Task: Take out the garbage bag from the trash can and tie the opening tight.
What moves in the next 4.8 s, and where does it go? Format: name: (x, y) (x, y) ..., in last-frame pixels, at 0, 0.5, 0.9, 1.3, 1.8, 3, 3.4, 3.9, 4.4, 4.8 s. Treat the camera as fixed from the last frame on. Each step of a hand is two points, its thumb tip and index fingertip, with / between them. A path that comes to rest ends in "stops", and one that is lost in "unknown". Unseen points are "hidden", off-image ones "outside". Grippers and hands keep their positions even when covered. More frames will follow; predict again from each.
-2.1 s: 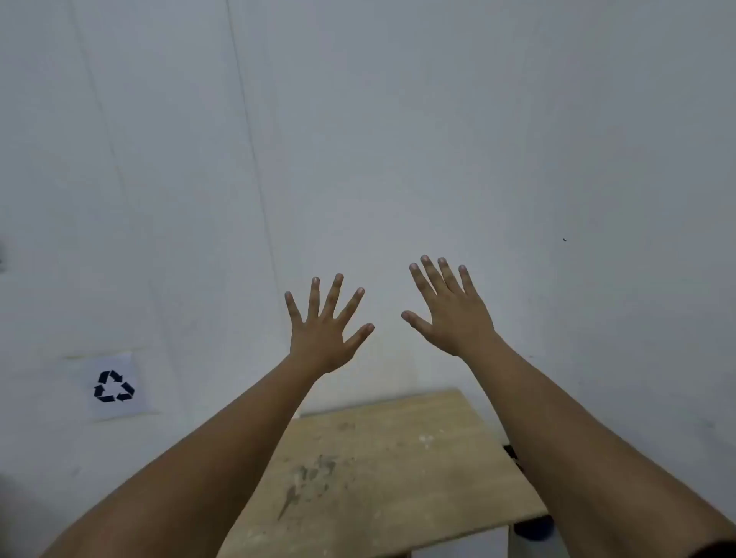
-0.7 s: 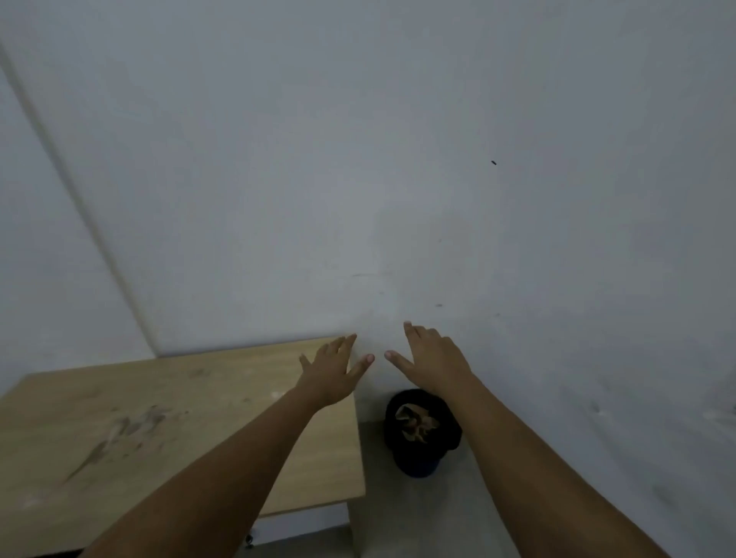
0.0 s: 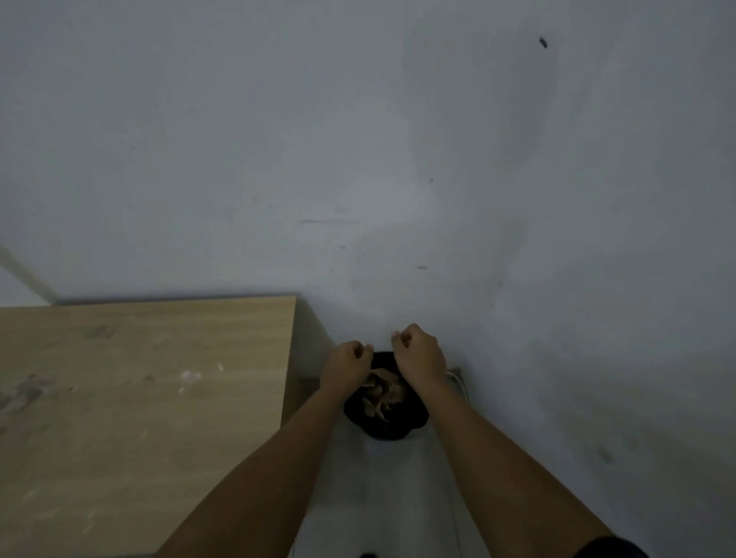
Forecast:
left hand: (368, 345)/(357, 367) (382, 368)/(375, 368) (378, 380)/(365, 366) (369, 389)/(355, 376) (358, 393)/(343, 386) (336, 375)/(337, 375) (352, 379)/(349, 375) (350, 381)/(342, 374) (350, 381)/(354, 382) (373, 384)/(359, 367)
right hand: (395, 332)/(403, 348) (407, 355)/(408, 357) (400, 368)/(406, 355) (403, 372)/(407, 362) (419, 374)/(414, 377) (391, 368)/(396, 367) (382, 369)/(384, 364) (376, 381)/(375, 378) (402, 367)/(398, 366) (396, 365)/(392, 361)

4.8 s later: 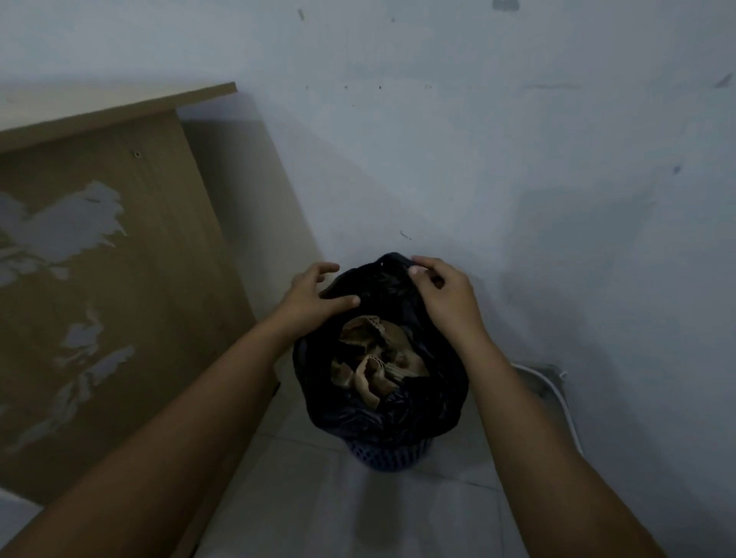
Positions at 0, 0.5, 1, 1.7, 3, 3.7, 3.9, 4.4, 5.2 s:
black garbage bag with red drawstring: (381, 353) (390, 362) (402, 355) (394, 341) (397, 378) (403, 370) (410, 378) (404, 358) (379, 270)
left hand: (358, 297)/(339, 266) (321, 326)/(320, 339) (315, 313)/(313, 318) (308, 247)/(325, 245) (395, 319)/(414, 318) (390, 279)/(395, 281) (397, 267)/(399, 276) (434, 208)/(435, 215) outside
right hand: (417, 267)/(410, 261) (462, 362)/(480, 333) (518, 311)/(505, 333) (514, 282)/(496, 276) (452, 319)/(448, 321) (474, 270)/(469, 276) (461, 271)/(461, 279) (464, 186)/(466, 174) outside

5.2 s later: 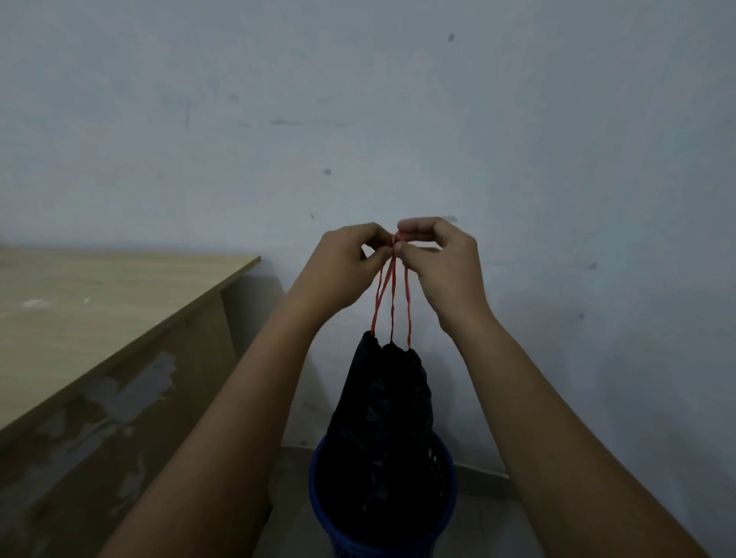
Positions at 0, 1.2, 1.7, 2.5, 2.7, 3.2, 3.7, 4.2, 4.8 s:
black garbage bag with red drawstring: (382, 439) (385, 462) (393, 476) (378, 475) (372, 478) (364, 477) (359, 486) (357, 486) (351, 487)
left hand: (386, 244)/(392, 244) (432, 287)/(435, 273) (411, 349)/(422, 382) (377, 369)/(388, 393) (365, 370)/(378, 393) (328, 383)/(350, 390) (344, 390)/(359, 393) (338, 395)/(349, 406) (341, 388)/(349, 381)
right hand: (402, 245)/(402, 228) (412, 254)/(409, 259) (415, 240)/(398, 250) (364, 254)/(380, 266) (380, 337)/(383, 350) (369, 386)/(358, 389) (349, 388)/(347, 388) (371, 375)/(346, 390) (348, 396)/(341, 399)

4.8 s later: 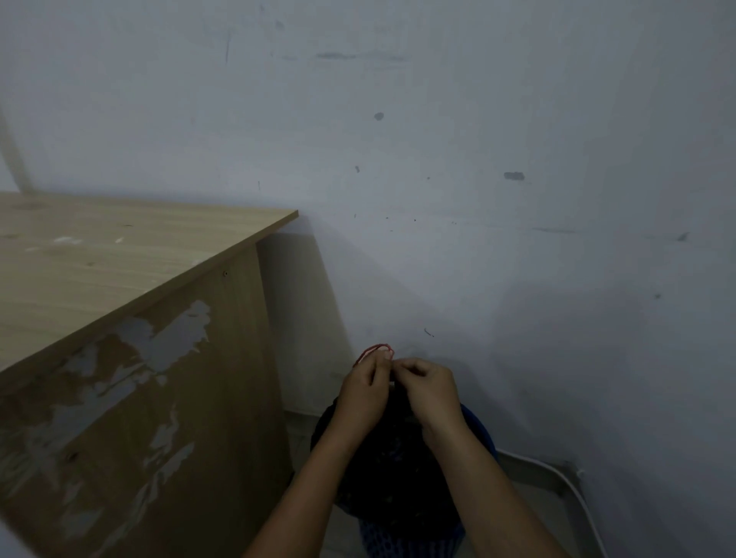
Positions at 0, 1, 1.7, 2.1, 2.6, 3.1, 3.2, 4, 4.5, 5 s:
black garbage bag with red drawstring: (393, 460) (390, 462) (388, 459) (396, 457) (397, 459) (397, 460) (396, 461) (403, 460) (399, 458) (409, 437)
left hand: (385, 355)/(391, 348) (391, 365)/(390, 366) (383, 360)/(378, 366) (387, 351)/(385, 359) (392, 353)/(402, 362) (398, 356)/(401, 366) (391, 354)/(391, 365) (375, 353)/(372, 368) (381, 353)/(378, 368) (357, 338)/(358, 346)
right hand: (393, 363)/(385, 366) (396, 363)/(385, 370) (385, 377)/(375, 375) (390, 376)/(384, 364) (381, 375)/(392, 358) (417, 336)/(399, 356) (433, 333)/(409, 353) (449, 375)/(449, 383) (411, 372)/(406, 389) (483, 354)/(485, 381)

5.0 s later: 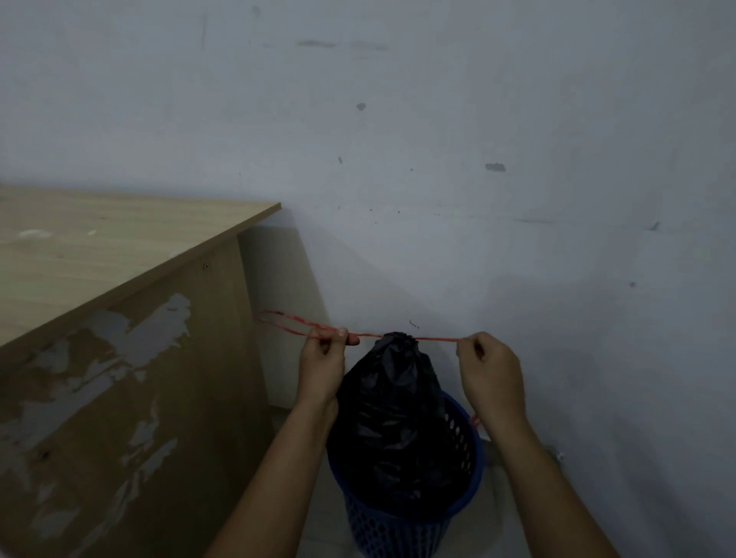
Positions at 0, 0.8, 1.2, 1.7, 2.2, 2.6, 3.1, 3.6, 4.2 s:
black garbage bag with red drawstring: (394, 426) (393, 431) (398, 437) (398, 434) (405, 429) (404, 432) (403, 438) stops
left hand: (342, 330)/(343, 338) (350, 334)/(329, 385) (380, 349)/(385, 345) (361, 335)/(359, 356) (375, 314)/(380, 331) (389, 315)/(395, 341) (387, 329)/(404, 333) (387, 338)/(403, 342) (392, 341)/(394, 334)
right hand: (466, 343)/(469, 369) (400, 368)/(412, 351) (402, 368)/(402, 352) (424, 346)/(447, 358) (439, 311)/(432, 331) (413, 327)/(399, 338) (409, 339)/(398, 325) (407, 338)/(409, 337) (409, 339)/(407, 337)

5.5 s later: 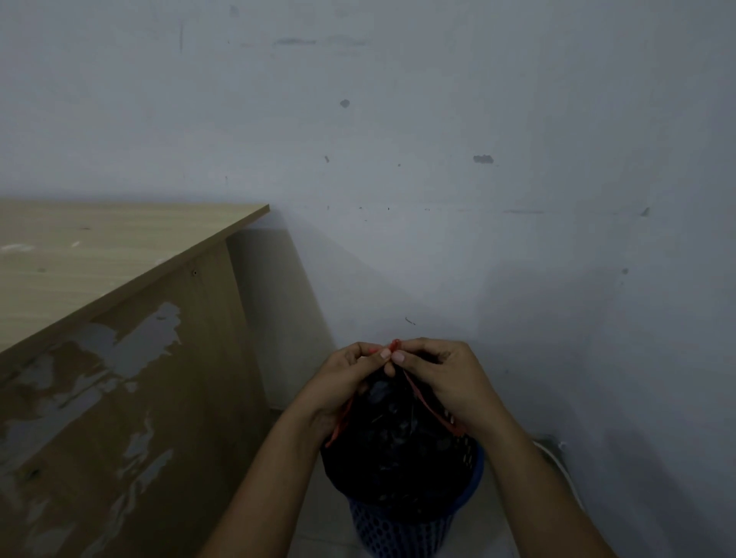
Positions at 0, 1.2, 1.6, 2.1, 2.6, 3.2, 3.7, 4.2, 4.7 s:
black garbage bag with red drawstring: (397, 442) (404, 441) (402, 439) (398, 440) (401, 440) (402, 442) (406, 441) (410, 426) (411, 432)
left hand: (391, 354)/(391, 358) (398, 346)/(398, 341) (402, 346)/(403, 346) (388, 342)/(384, 343) (393, 344)/(397, 349) (393, 344)/(398, 349) (400, 341)/(402, 340) (366, 324)/(372, 331) (414, 353)/(411, 340)
right hand: (397, 354)/(390, 350) (409, 352)/(399, 341) (416, 348)/(405, 344) (399, 351)/(388, 361) (404, 348)/(394, 363) (394, 347)/(394, 358) (414, 334)/(411, 355) (443, 329)/(437, 345) (428, 327)/(424, 311)

